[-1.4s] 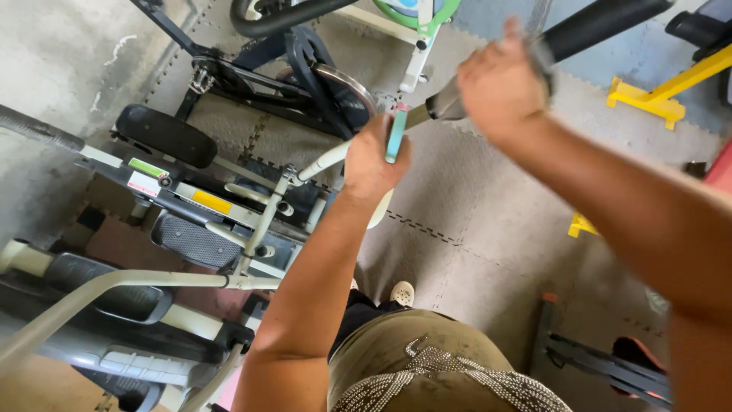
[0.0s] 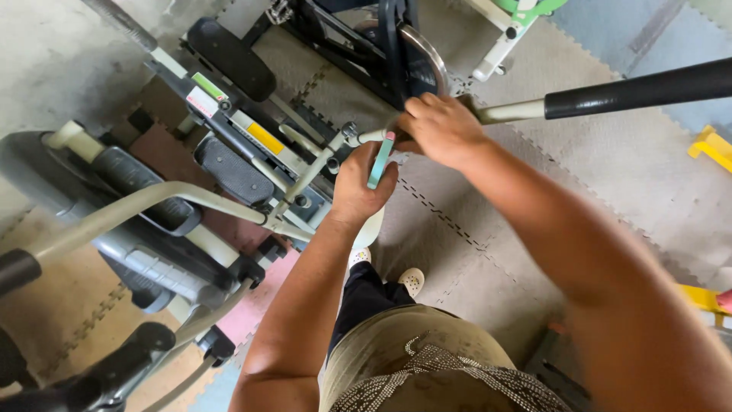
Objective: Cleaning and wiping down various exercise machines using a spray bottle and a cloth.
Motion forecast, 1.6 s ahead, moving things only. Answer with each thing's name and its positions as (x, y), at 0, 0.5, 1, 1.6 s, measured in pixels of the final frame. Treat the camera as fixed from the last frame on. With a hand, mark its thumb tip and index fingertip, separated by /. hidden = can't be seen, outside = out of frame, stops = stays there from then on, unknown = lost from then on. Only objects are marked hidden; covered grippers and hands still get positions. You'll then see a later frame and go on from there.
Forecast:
white spray bottle with teal trigger: (374, 189) (364, 196) (352, 178) (391, 178)
gray cleaning cloth: (432, 121) (442, 129) (401, 127) (493, 122)
left hand: (394, 167)/(389, 144) (382, 176)/(377, 165) (370, 157)/(365, 147) (413, 161)/(413, 142)
right hand: (421, 126)/(413, 116) (446, 130)/(441, 109) (385, 136)/(395, 135) (500, 127)/(497, 97)

